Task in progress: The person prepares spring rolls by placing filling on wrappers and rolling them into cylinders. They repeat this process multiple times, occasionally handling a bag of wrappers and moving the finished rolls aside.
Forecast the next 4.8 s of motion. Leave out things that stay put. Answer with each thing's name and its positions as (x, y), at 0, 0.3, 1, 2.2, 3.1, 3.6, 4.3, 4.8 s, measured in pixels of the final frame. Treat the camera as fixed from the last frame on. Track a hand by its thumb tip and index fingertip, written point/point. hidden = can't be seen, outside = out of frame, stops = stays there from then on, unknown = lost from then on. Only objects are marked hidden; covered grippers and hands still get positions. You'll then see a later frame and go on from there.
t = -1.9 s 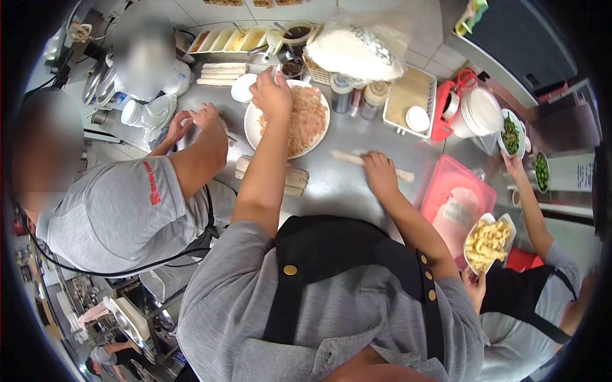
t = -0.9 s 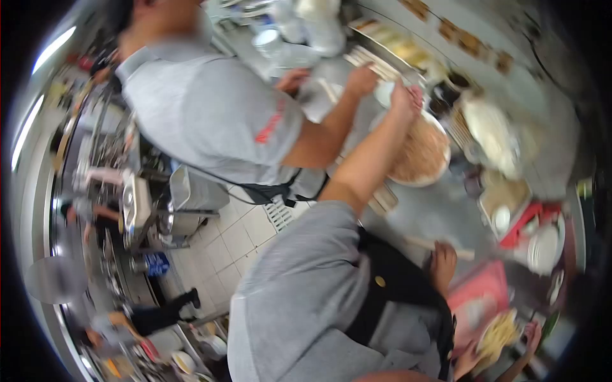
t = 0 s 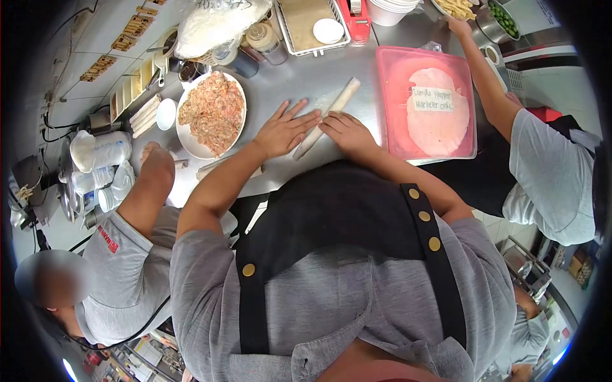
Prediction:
rolled spring roll: (327, 118) (328, 117) (326, 119) (324, 107) (300, 101) (291, 98) (288, 71) (291, 78)
left hand: (303, 134)/(317, 118) (326, 104)/(346, 89) (325, 108)/(338, 96) (315, 135)/(313, 126) (293, 134)/(279, 114) (218, 82)/(200, 83) (163, 100)/(161, 118) (273, 72)/(229, 64)
right hand: (334, 137)/(324, 125) (335, 135)/(324, 124) (338, 126)/(326, 116) (333, 113)/(321, 108) (312, 98)/(294, 79) (279, 116)/(266, 94) (265, 72)/(268, 62) (265, 97)/(285, 89)

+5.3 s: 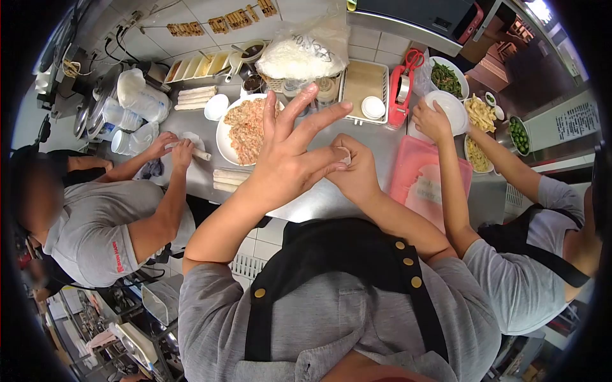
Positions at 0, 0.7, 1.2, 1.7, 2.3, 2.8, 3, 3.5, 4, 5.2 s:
rolled spring roll: (342, 158) (343, 157) (338, 157) (343, 155) (339, 167) (329, 186) (318, 192) (336, 161) (282, 157) (308, 149)
left hand: (338, 170)/(332, 159) (335, 172)/(319, 161) (330, 163)/(329, 159) (343, 162)/(337, 147) (327, 174)/(330, 162) (312, 197)/(319, 186) (307, 204)/(304, 197) (314, 191)/(321, 159) (265, 163)/(281, 139) (269, 123)/(261, 108)
right hand: (318, 164)/(330, 158) (312, 165)/(327, 160) (317, 162)/(326, 154) (312, 158)/(327, 149) (310, 180)/(323, 174) (298, 202)/(297, 180) (296, 210)/(295, 191) (386, 131)/(358, 116) (317, 202)/(273, 184) (285, 149)/(298, 152)

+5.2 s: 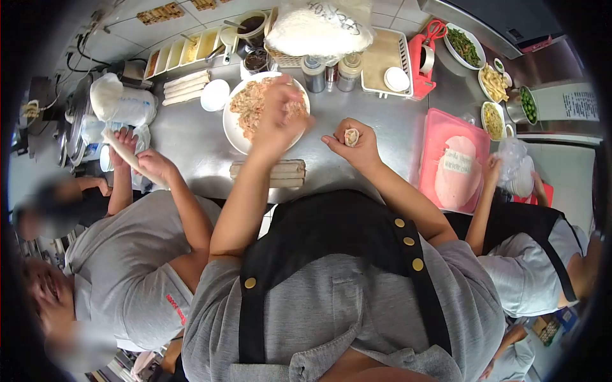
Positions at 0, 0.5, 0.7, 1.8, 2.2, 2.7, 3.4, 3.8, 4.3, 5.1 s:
rolled spring roll: (351, 138) (367, 147) (375, 168) (370, 187) (366, 187) (354, 199) (376, 162) (371, 167) (377, 160) (370, 167)
left hand: (310, 117)/(296, 99) (364, 163)/(356, 161) (377, 194)/(365, 183) (362, 211)/(357, 185) (352, 201)/(360, 196) (348, 201)/(357, 192) (364, 170)/(370, 170) (365, 177)/(367, 165) (361, 204)/(362, 148) (357, 201)/(359, 156)
right hand: (324, 141)/(339, 142) (336, 152)/(347, 152) (340, 162)/(356, 163) (337, 195)/(355, 193) (337, 200)/(347, 189) (328, 207)/(331, 195) (346, 169)/(360, 166) (342, 175)/(355, 170) (342, 166)/(353, 149) (393, 124)/(396, 109)

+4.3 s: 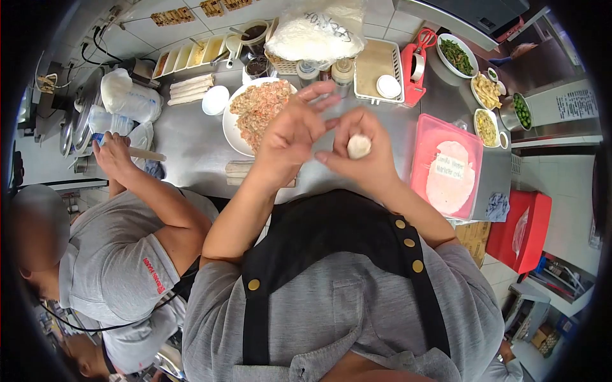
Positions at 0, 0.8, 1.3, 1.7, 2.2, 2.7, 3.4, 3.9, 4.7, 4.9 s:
rolled spring roll: (359, 146) (354, 158) (358, 166) (294, 193) (259, 179) (265, 177) hidden hidden hidden hidden
left hand: (337, 177)/(338, 125) (343, 192)/(344, 147) (335, 202)/(337, 161) (268, 205)/(276, 192) (229, 176)/(225, 170) (233, 177)/(228, 175) (314, 157)/(319, 152) (307, 111)/(302, 107) (279, 21)/(286, 13) (264, 52)/(275, 37)
right hand: (323, 149)/(334, 133) (372, 110)/(377, 100) (388, 126)/(391, 104) (324, 187)/(319, 186) (286, 183)/(284, 177) (368, 157)/(371, 149) (454, 186)/(464, 187) (394, 156)/(407, 138) (322, 45)/(319, 40) (339, 52)/(345, 34)

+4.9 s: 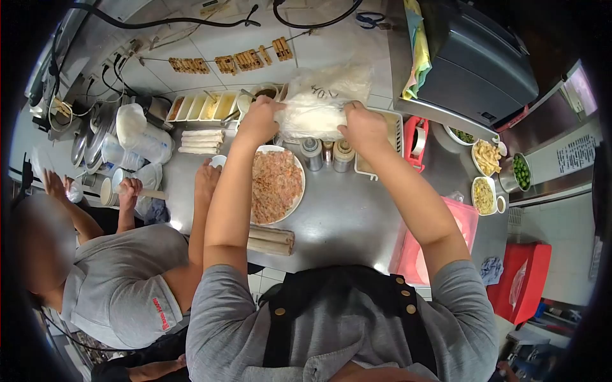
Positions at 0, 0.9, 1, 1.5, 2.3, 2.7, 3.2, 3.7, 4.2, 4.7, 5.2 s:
plastic bag of spring roll wrappers: (312, 114) (327, 116) (329, 116) (314, 90) (313, 97) (313, 101) (324, 111) (320, 114) stops
single round spring roll wrapper: hidden hidden hidden hidden (325, 107) (322, 111) (256, 103) (287, 173) (342, 197) (346, 224) (349, 225)
left hand: (270, 124)/(282, 110) (324, 124)/(326, 117) (324, 116)/(324, 112) (278, 46)/(287, 46) (343, 133)/(334, 120) (325, 117)/(328, 118) (222, 100)/(237, 85) (222, 171)/(266, 149) (316, 210)/(314, 183) (314, 249)/(316, 248) (335, 219)/(337, 209)
right hand: (341, 132)/(348, 113) (341, 139)/(346, 111) (338, 137)/(346, 110) (343, 107)/(354, 91) (351, 112)/(349, 106) (334, 125)/(344, 104) (361, 92)/(368, 90) (336, 163)/(335, 127) (371, 208)/(375, 198) (364, 258)/(360, 254) (351, 206)/(339, 187)

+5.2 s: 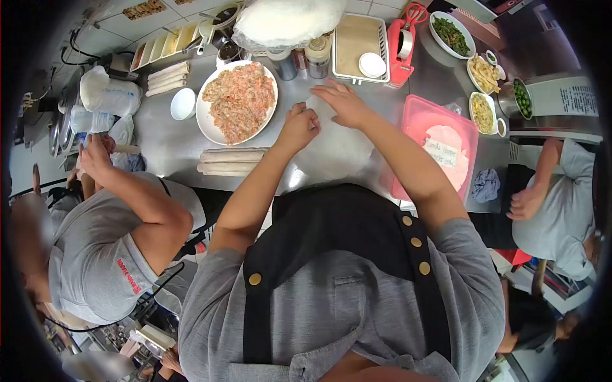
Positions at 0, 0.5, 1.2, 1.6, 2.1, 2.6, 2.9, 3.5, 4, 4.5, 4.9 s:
single round spring roll wrapper: (333, 136) (333, 97) (325, 126) stops
portion of meat filling: hidden hidden hidden hidden (239, 117) (241, 120) (240, 126) (247, 122) (256, 125) (354, 132) (343, 133)
left hand: (316, 130)/(316, 117) (313, 110)/(309, 85) (273, 107)/(256, 82) (274, 111)/(269, 86) (259, 134)/(238, 106) (255, 133)/(247, 115) (253, 136)/(249, 123) (260, 133)/(258, 121) (275, 125)/(262, 119) (354, 131)/(351, 129) (343, 140)/(344, 127)
right hand: (332, 113)/(316, 91) (357, 84)/(353, 74) (357, 156)/(353, 146) (360, 153)/(357, 146) (379, 155)/(376, 147) (377, 149)/(374, 141) (376, 150)/(373, 142) (380, 155)/(377, 147) (382, 151)/(381, 144) (364, 141)/(366, 130) (355, 145)/(355, 133)

